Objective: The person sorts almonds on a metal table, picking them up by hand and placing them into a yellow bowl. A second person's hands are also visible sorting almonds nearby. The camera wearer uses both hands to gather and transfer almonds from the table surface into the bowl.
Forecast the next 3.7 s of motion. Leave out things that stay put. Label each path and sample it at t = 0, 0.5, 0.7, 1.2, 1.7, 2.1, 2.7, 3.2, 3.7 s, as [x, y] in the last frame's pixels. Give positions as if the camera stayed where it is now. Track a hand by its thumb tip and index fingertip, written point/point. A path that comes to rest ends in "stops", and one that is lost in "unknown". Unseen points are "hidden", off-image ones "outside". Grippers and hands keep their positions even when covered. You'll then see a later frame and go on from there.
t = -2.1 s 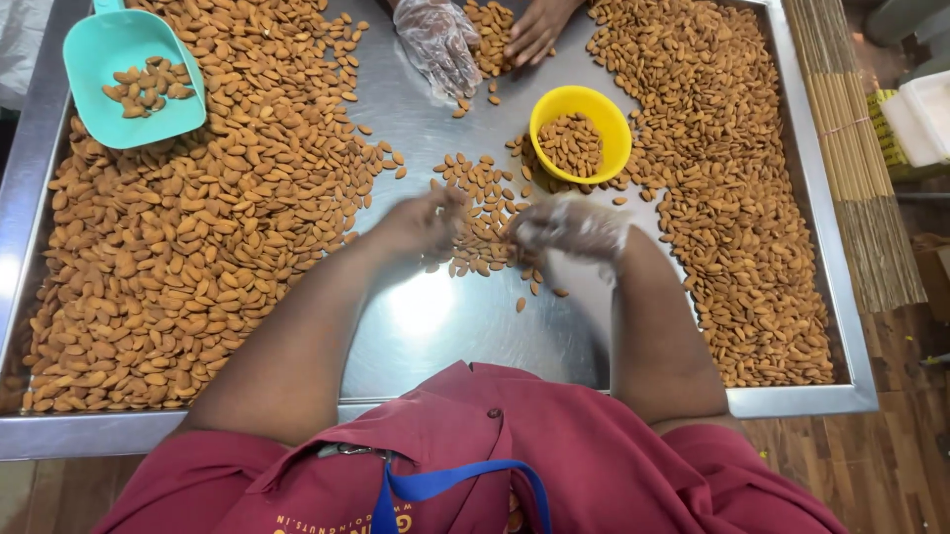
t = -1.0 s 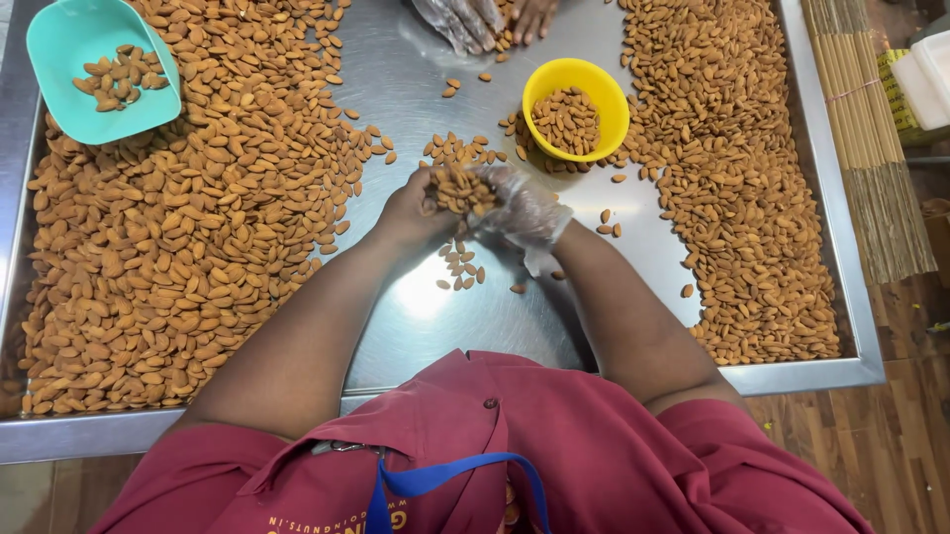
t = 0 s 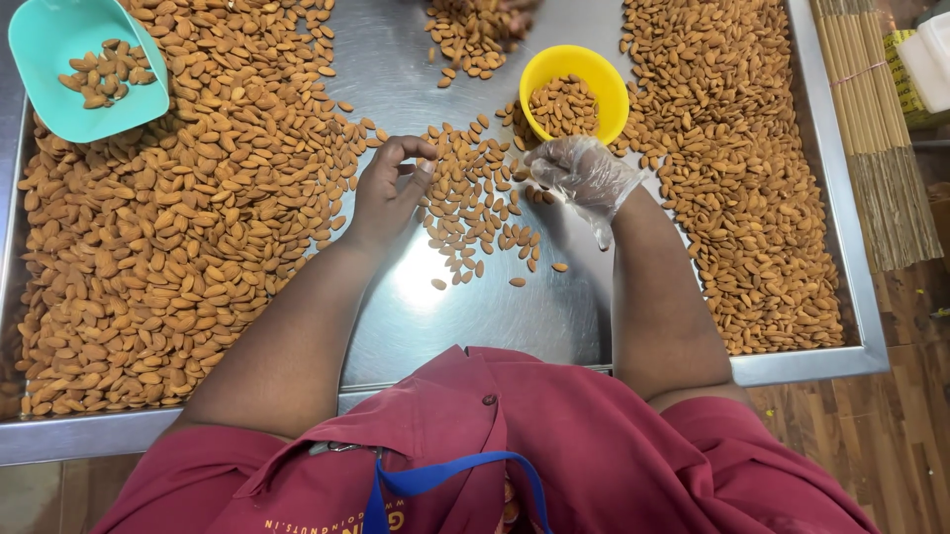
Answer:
small batch of almonds: [473, 200] [473, 200] [473, 200] [461, 200] [472, 223] [498, 227] [477, 192] [486, 201] [545, 154]
left hand: [429, 163]/[432, 153] [439, 170]/[447, 168] [430, 167]/[445, 172] [385, 150]/[397, 144] [469, 287]/[466, 171] [471, 267]/[471, 168] [466, 202]/[466, 169] [479, 182]/[486, 160] [383, 146]/[394, 130]
right hand: [528, 168]/[519, 162] [540, 179]/[531, 167] [537, 190]/[535, 164] [481, 169]/[483, 132] [466, 133]/[438, 138] [545, 207]/[539, 174] [460, 219]/[476, 167] [522, 143]/[493, 135] [607, 113]/[554, 94]

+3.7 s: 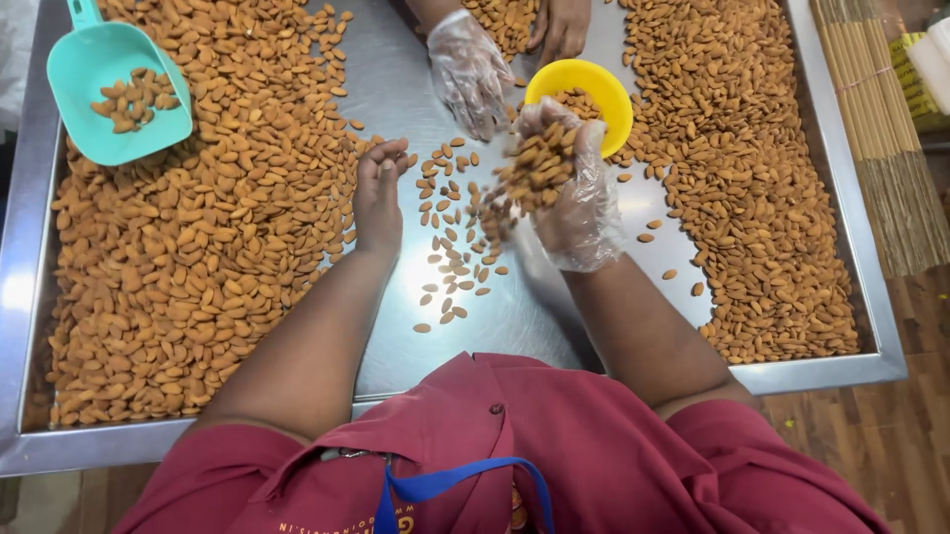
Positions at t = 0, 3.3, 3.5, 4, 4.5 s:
left hand: [387, 163]/[398, 148] [393, 155]/[401, 147] [397, 154]/[402, 148] [392, 155]/[399, 147] [391, 143]/[398, 132]
right hand: [599, 125]/[547, 109] [468, 307]/[463, 256] [502, 298]/[499, 248] [608, 238]/[610, 197] [401, 288]/[387, 209]

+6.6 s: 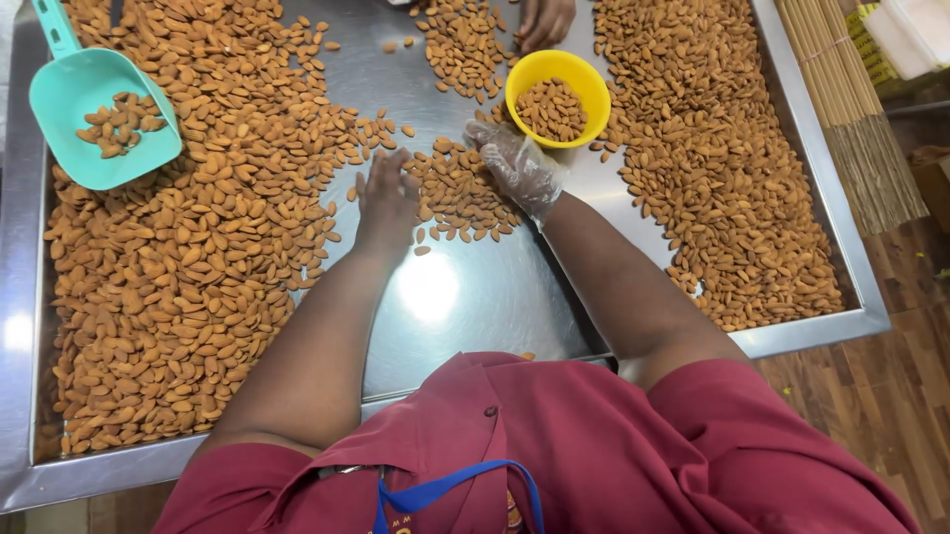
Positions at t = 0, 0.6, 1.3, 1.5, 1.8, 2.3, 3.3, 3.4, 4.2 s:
small batch of almonds: [459, 191] [457, 222] stops
left hand: [406, 170]/[408, 153] [373, 158]/[390, 152] [432, 248]/[425, 223] [432, 243]/[421, 205] [428, 228]/[432, 214] [441, 219]/[434, 216] [429, 257]/[432, 242] [422, 236]/[427, 234] [428, 226]/[431, 223]
right hand: [542, 119]/[485, 125] [528, 163]/[515, 153] [528, 159]/[499, 171] [525, 162]/[497, 174] [522, 169]/[496, 181] [513, 176]/[493, 183] [524, 149]/[517, 146] [512, 159]/[507, 156] [505, 167]/[504, 168]

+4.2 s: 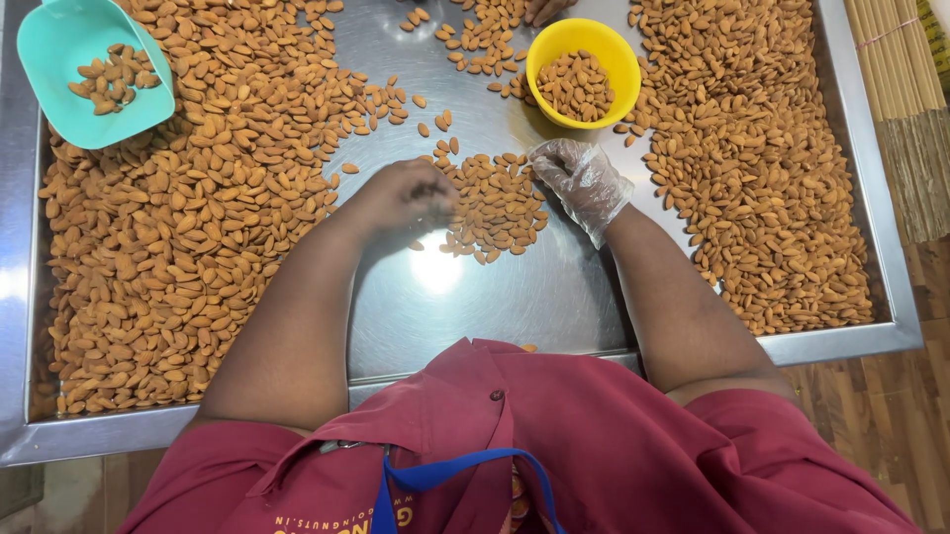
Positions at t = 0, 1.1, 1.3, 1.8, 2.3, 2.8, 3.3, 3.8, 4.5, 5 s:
small batch of almonds: [490, 203] [490, 203] [490, 203] [490, 203] [469, 190] [469, 171] [469, 192] [478, 184] [470, 187] [470, 187]
left hand: [451, 206]/[454, 203] [123, 93]/[35, 92] [168, 82]/[97, 64] [436, 280]/[459, 262] [439, 244]/[424, 172] [464, 197]/[459, 127] [421, 210]/[429, 201] [436, 232]/[448, 223] [457, 184]/[454, 177] [413, 151]/[422, 139]
right hand: [532, 152]/[530, 152] [533, 163]/[528, 163] [532, 166]/[526, 164] [553, 265]/[503, 257] [490, 216]/[500, 168] [484, 182]/[482, 139] [514, 216]/[503, 205] [481, 248]/[476, 250] [483, 197]/[482, 177] [565, 129]/[560, 109]

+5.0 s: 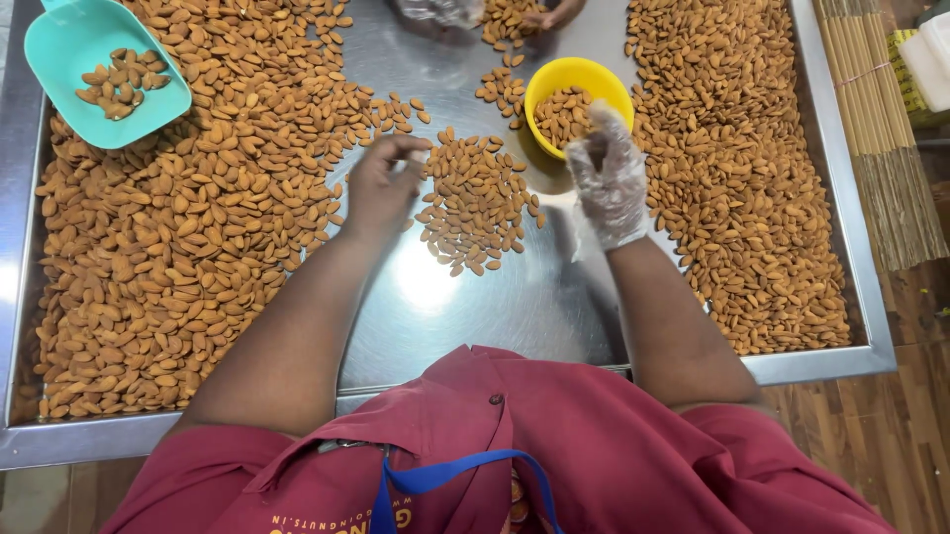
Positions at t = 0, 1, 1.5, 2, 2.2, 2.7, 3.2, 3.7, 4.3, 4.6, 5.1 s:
small batch of almonds: [475, 200] [474, 229] [474, 211] [480, 213] [480, 213] [480, 213] [480, 213] [467, 211] [478, 193] [469, 204] [469, 204]
left hand: [420, 162]/[430, 150] [415, 274]/[443, 177] [472, 246]/[473, 192] [445, 212]/[455, 196] [423, 321]/[435, 320] [388, 256]/[385, 205] [385, 269]/[378, 187] [464, 254]/[446, 199] [457, 176]/[451, 123] [392, 147]/[402, 131] [401, 156]/[404, 144]
right hand: [569, 148]/[565, 128] [566, 287]/[548, 205] [467, 249]/[467, 188] [537, 221]/[540, 234] [532, 325]/[522, 327] [552, 221]/[551, 193] [548, 264]/[548, 186] [483, 225]/[485, 194] [532, 189]/[523, 161] [527, 180]/[520, 180] [529, 179]/[528, 152]

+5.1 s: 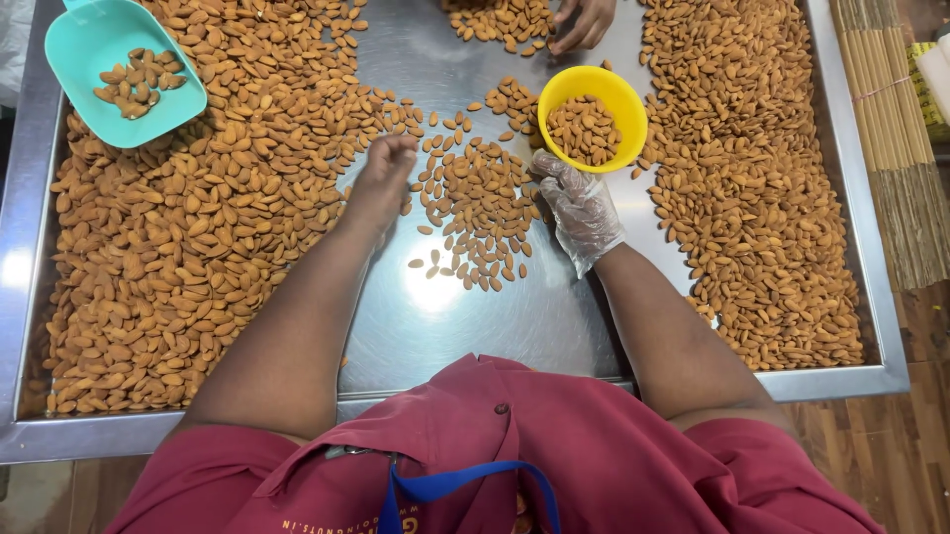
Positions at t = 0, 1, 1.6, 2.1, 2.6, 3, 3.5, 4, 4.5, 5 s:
small batch of almonds: [479, 205] [494, 231] [459, 193] [498, 176] [557, 153] [474, 217] [474, 217] [474, 217] [471, 219] [482, 203]
left hand: [413, 156]/[417, 144] [481, 265]/[477, 175] [467, 178]/[452, 153] [462, 173]/[493, 141] [393, 147]/[393, 138] [405, 150]/[403, 140] [408, 154]/[406, 142] [434, 159]/[435, 151] [422, 335]/[434, 328] [428, 316]/[441, 321]
right hand: [541, 181]/[541, 154] [520, 246]/[512, 192] [525, 197]/[499, 167] [572, 141]/[527, 136] [651, 100]/[593, 87] [668, 112]/[604, 124] [551, 198]/[546, 191] [533, 178]/[522, 173] [501, 326]/[489, 319] [569, 306]/[514, 309]

